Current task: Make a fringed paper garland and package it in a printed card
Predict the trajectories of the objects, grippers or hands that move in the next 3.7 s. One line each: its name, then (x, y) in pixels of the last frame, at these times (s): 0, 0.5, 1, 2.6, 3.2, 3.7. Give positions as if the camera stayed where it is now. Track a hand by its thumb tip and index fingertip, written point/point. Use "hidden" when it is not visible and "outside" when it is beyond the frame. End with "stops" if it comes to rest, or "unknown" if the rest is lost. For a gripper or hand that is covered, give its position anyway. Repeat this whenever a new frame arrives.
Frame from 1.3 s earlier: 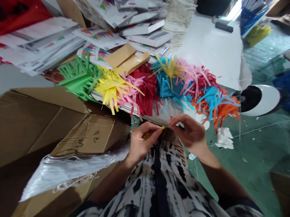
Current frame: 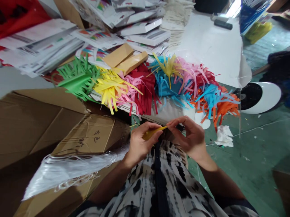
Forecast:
yellow paper tassel: (153, 132) (156, 131) (164, 127) (169, 64) stops
green fringed tissue sheet: (78, 79) (78, 79) (78, 79) (78, 79) (70, 81) (71, 81)
left hand: (162, 130)/(161, 129) (167, 130)/(166, 126) (170, 128)/(168, 131) (60, 76)/(68, 78) (41, 83)/(54, 88) (50, 81)/(59, 86)
right hand: (170, 127)/(171, 127) (170, 126)/(170, 129) (176, 114)/(172, 116) (43, 128)/(49, 130) (76, 78)/(81, 82) (71, 74)/(74, 78)

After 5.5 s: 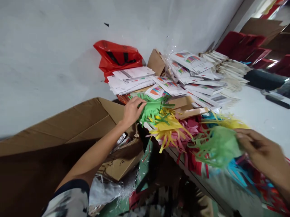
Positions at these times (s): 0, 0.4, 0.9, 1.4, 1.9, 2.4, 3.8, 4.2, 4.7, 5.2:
green fringed tissue sheet: (220, 146) (201, 137) (211, 156) outside outside (233, 192) (225, 188) (225, 188) (227, 189) (239, 197)
left hand: (146, 103)/(146, 104) (149, 111)/(150, 104) (219, 158)/(210, 153) outside outside (228, 197)/(234, 170) (219, 185)/(214, 180) (218, 181)/(214, 175) (219, 182)/(232, 180) (233, 213)/(246, 209)
right hand: (229, 132)/(226, 133) (210, 123)/(205, 121) (236, 161)/(223, 154) outside outside (248, 189)/(249, 185) (240, 198)/(245, 208) (239, 195)/(247, 210) (238, 191)/(248, 207) (280, 212)/(277, 204)

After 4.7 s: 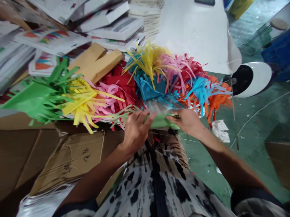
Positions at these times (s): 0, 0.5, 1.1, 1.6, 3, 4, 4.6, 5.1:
green fringed tissue sheet: (160, 121) (166, 121) (159, 122) (167, 119) (162, 120) (168, 119) (155, 120) (164, 120)
left hand: (149, 122)/(156, 114) (162, 135)/(169, 126) (141, 125)/(143, 126) (163, 129)/(167, 122) (155, 124)/(154, 124) (158, 124)/(165, 121) (140, 124)/(145, 123) (160, 122)/(161, 123)
right hand: (168, 117)/(176, 122) (187, 113)/(187, 109) (179, 129)/(173, 124) (177, 125)/(171, 125) (173, 121)/(174, 122) (198, 114)/(196, 110) (171, 123)/(168, 121) (168, 121)/(168, 120)

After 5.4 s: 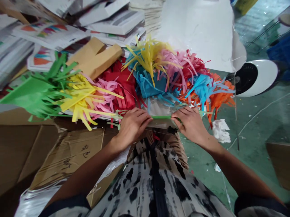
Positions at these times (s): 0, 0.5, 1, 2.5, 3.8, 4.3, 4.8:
green fringed tissue sheet: (161, 118) (160, 118) (158, 119) (160, 117) (150, 155) (150, 160) (104, 168)
left hand: (153, 119)/(151, 120) (151, 116)/(148, 117) (142, 123)/(148, 123) (153, 115)/(154, 112) (159, 149)/(159, 146) (154, 152)/(149, 148) (81, 156)/(86, 149)
right hand: (172, 117)/(173, 118) (172, 115)/(174, 116) (177, 122)/(169, 119) (172, 114)/(172, 116) (166, 140)/(161, 144) (153, 143)/(152, 145) (140, 148)/(137, 148)

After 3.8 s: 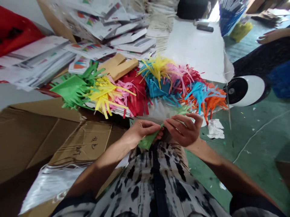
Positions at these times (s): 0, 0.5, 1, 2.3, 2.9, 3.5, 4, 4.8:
green fringed tissue sheet: (155, 134) (155, 133) (127, 131) (118, 132) (130, 127) (131, 130) (138, 130) (143, 139)
left hand: (163, 126)/(162, 130) (158, 128)/(155, 128) (115, 117)/(113, 119) (114, 129)/(115, 132) (131, 116)/(132, 118) (130, 117)/(131, 119) (143, 123)/(143, 124) (149, 131)/(148, 127)
right hand: (168, 124)/(164, 126) (158, 121)/(157, 124) (146, 132)/(144, 133) (166, 48)/(165, 48) (175, 64)/(175, 64) (182, 48)/(181, 49) (149, 119)/(146, 119) (154, 129)/(152, 127)

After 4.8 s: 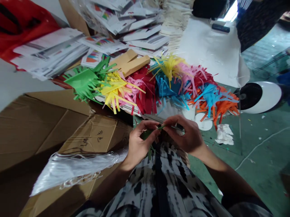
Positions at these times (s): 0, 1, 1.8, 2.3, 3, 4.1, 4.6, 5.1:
green fringed tissue sheet: (151, 137) (169, 50) (161, 63) stops
green fringed tissue sheet: (85, 81) (85, 81) (85, 81) (85, 81) (85, 81) (81, 80) (91, 32) (155, 13)
left hand: (160, 130)/(158, 126) (115, 109)/(120, 107) unknown
right hand: (165, 128)/(164, 126) (179, 61)/(177, 42) (107, 126)/(101, 115) (104, 116)/(119, 118) (69, 74)/(84, 80) (75, 68)/(80, 72) outside unknown

